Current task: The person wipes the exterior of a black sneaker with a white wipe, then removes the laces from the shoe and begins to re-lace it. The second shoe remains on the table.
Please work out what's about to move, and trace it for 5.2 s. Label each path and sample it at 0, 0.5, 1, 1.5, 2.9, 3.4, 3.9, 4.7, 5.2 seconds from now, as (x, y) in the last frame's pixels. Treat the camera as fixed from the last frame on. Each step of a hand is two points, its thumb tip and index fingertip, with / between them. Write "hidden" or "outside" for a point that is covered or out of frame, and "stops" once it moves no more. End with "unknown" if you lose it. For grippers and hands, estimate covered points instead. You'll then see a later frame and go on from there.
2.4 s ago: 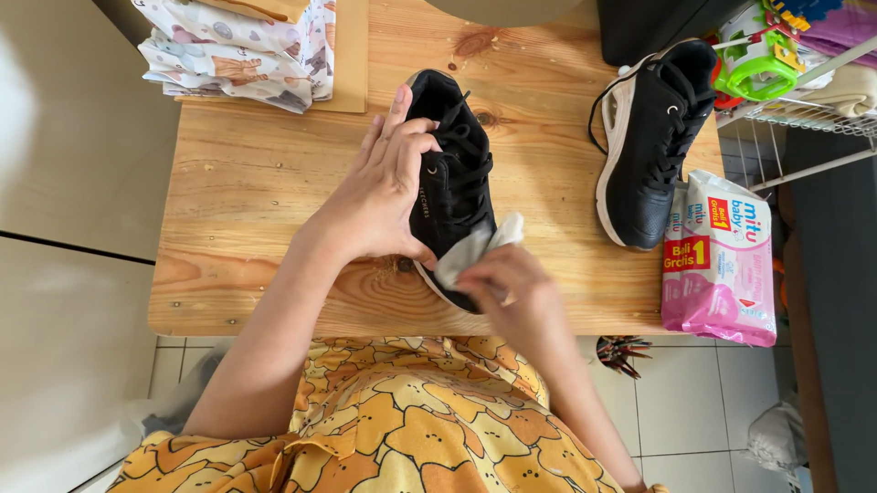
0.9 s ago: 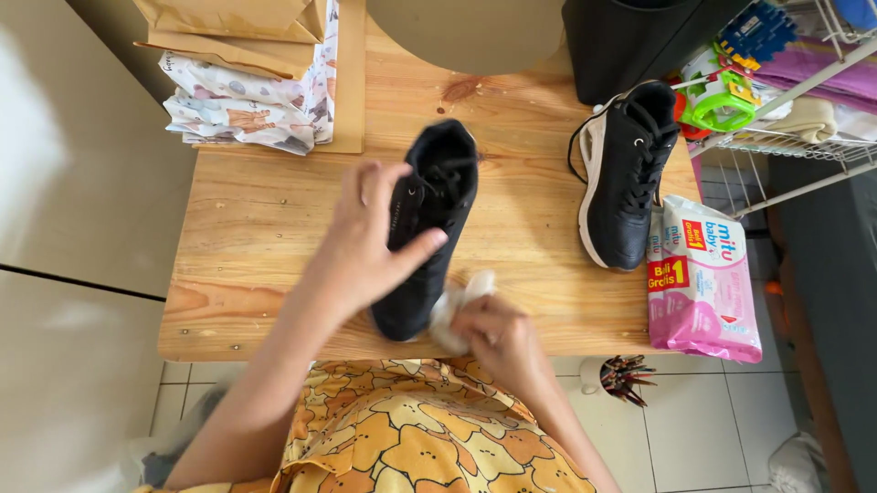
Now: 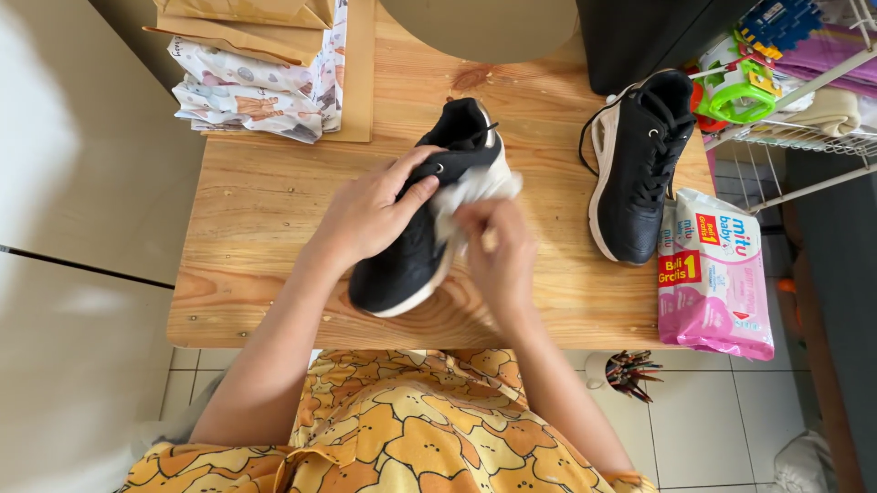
white wet wipe: (473, 192) (461, 179) (464, 218) (435, 247) (411, 260) (461, 233) (524, 162) (519, 143) (499, 168)
left hand: (434, 185)/(435, 151) (432, 189)/(440, 155) (450, 195)/(451, 169) (437, 182)/(436, 163) (443, 186)/(439, 163) (441, 181)/(436, 163) (444, 181)/(439, 163) (437, 176)/(432, 163) (429, 177)/(426, 160)
right hand: (466, 214)/(468, 213) (464, 197)/(462, 193) (465, 240)/(462, 239) (439, 270)/(439, 267) (438, 289)/(420, 277) (457, 271)/(451, 258) (521, 190)/(523, 186) (521, 154)/(526, 150) (504, 183)/(502, 180)

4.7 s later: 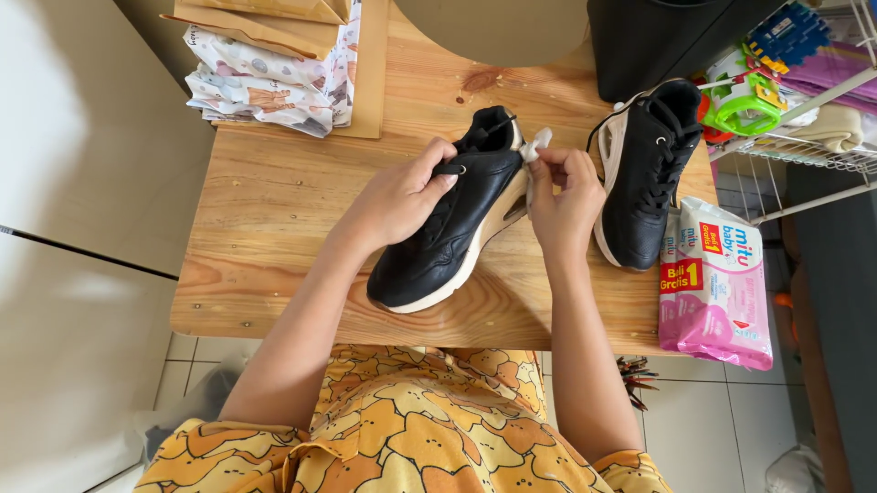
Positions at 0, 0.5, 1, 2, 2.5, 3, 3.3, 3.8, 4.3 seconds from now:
black sneaker with white sole: (452, 215) (452, 210) (453, 215) (464, 215) (486, 207) (482, 210) (484, 215) (485, 211) (488, 208)
white wet wipe: (536, 148) (515, 171) (536, 143) (487, 264) (441, 333) (481, 277) (475, 287) (491, 310) (496, 282)
left hand: (453, 177)/(449, 163) (445, 177)/(442, 161) (452, 180)/(448, 167) (458, 187)/(454, 168) (485, 205)/(479, 174) (495, 257)/(486, 140) (496, 259)/(486, 164) (497, 251)/(478, 164) (499, 251)/(481, 164)
right hand: (536, 158)/(542, 154) (518, 186)/(517, 183) (530, 152)/(536, 150) (493, 256)/(497, 249) (451, 338)/(455, 333) (469, 320)/(455, 296) (480, 314)/(470, 293) (487, 330)/(488, 319) (458, 303)/(460, 292)

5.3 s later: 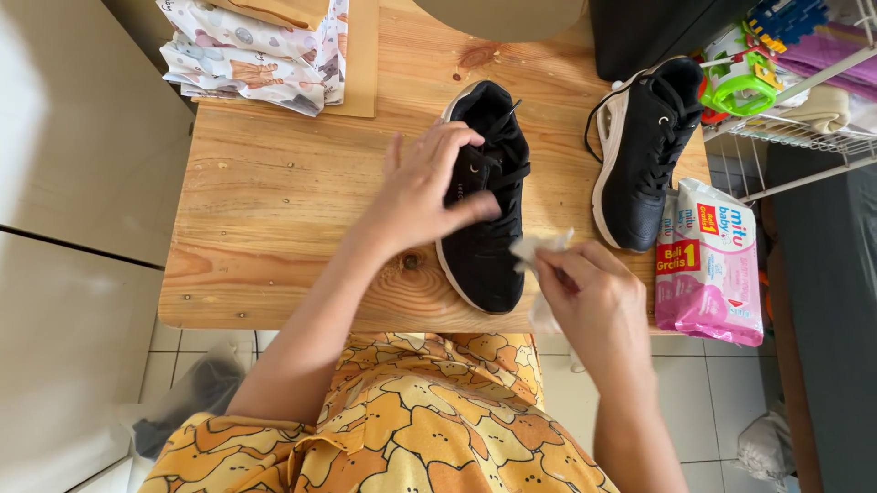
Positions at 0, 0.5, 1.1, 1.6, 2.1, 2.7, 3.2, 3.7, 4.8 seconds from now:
black sneaker with white sole: (486, 196) (488, 200) (484, 204) (488, 195) (488, 190) (503, 187) (501, 190) (477, 187) (462, 193)
white wet wipe: (539, 257) (526, 250) (510, 243) (520, 247) (524, 213) (512, 254) (514, 276) (536, 258) (555, 228)
left hand: (494, 211)/(481, 140) (464, 195)/(468, 170) (455, 161)/(462, 147) (439, 183)/(448, 171) (449, 253)/(450, 194) (460, 255)/(487, 218) (453, 243)/(495, 239) (467, 247)/(510, 249) (447, 239)/(455, 155)
right hand: (534, 273)/(537, 262) (527, 266)/(530, 253) (510, 257)/(515, 250) (528, 240)/(534, 236) (535, 218)/(543, 215) (501, 268)/(507, 270) (501, 277)/(505, 279) (503, 270)/(506, 273) (549, 233)/(554, 230)

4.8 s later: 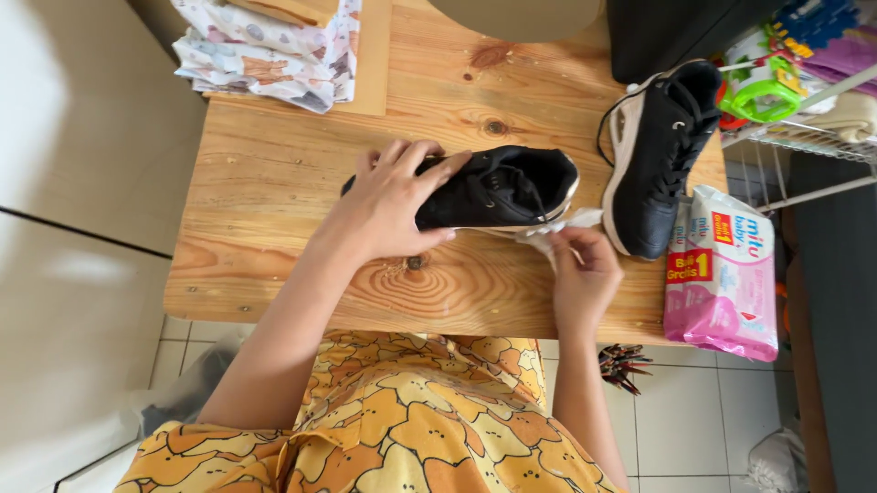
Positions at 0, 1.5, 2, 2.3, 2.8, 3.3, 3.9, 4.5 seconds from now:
black sneaker with white sole: (466, 192) (489, 216) (491, 215) (486, 217) (487, 216) (485, 217) stops
black shoelace: hidden (507, 181) (505, 185) (515, 175) (520, 201) (545, 215) (515, 223) (518, 209)
left hand: (450, 238)/(460, 153) (482, 204)/(493, 164) (474, 210)/(482, 201) (490, 183)/(490, 151) (509, 204)/(498, 163) (499, 188)/(504, 166) (510, 187)/(524, 142) (485, 199)/(505, 148)
right hand: (554, 235)/(559, 231) (518, 200)/(526, 171) (511, 164)/(513, 135) (521, 192)/(529, 167) (541, 216)/(546, 204) (656, 233)/(667, 216) (525, 197)/(530, 184) (527, 197)/(533, 184)

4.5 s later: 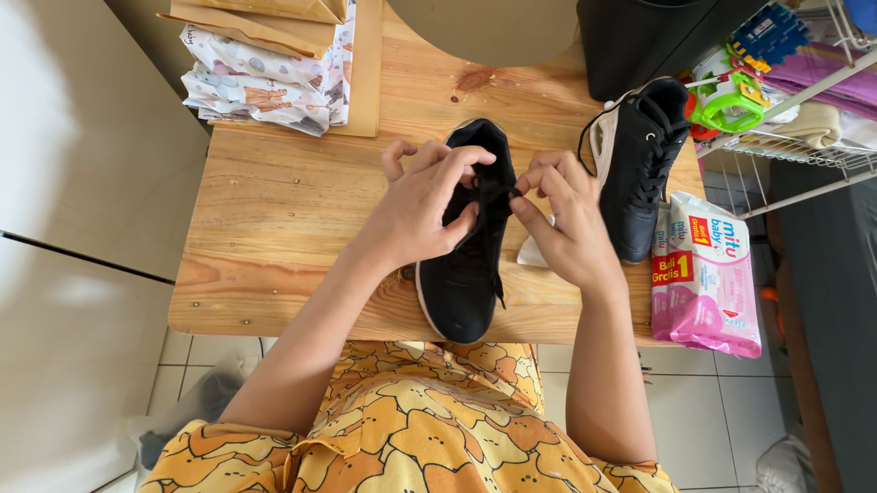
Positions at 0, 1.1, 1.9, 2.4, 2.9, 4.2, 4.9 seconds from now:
black sneaker with white sole: (469, 233) (452, 239) (451, 246) (452, 242) (459, 231) (463, 231) (461, 241)
black shoelace: (496, 219) (462, 235) (444, 238) (453, 231) (430, 227) (513, 202) (491, 233)
left hand: (472, 211)/(488, 164) (449, 207)/(445, 201) (419, 248)/(413, 241) (442, 220)/(427, 212) (374, 223)/(365, 233) (478, 192)/(478, 173) (503, 177)/(495, 176)
right hand: (511, 209)/(516, 197) (480, 209)/(469, 183) (463, 208)/(459, 192) (465, 207)/(469, 192) (480, 188)/(480, 172) (545, 189)/(554, 188) (513, 208)/(519, 220)

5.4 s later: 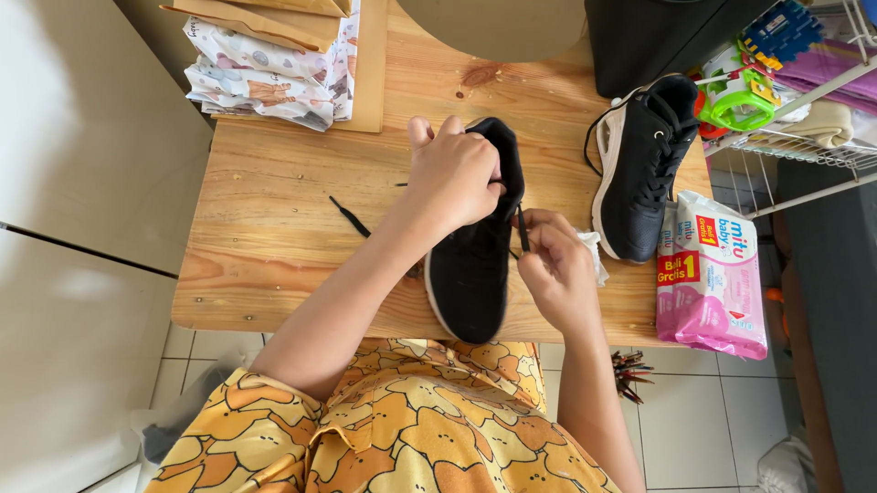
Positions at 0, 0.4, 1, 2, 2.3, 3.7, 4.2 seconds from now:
black shoelace: (519, 229) (518, 230) (525, 247) (487, 240) (473, 235) (476, 226) (478, 226)
left hand: (495, 191)/(488, 188) (499, 193)/(491, 186) (500, 194)/(492, 189) (473, 191)/(476, 184) (466, 222)/(481, 187) (458, 227)/(477, 188) (456, 219)/(463, 189)
right hand: (530, 255)/(536, 259) (528, 216)/(535, 214) (525, 216)/(534, 213) (510, 232)/(511, 220) (470, 242)/(491, 219) (472, 226)/(485, 218) (499, 219)/(484, 209)

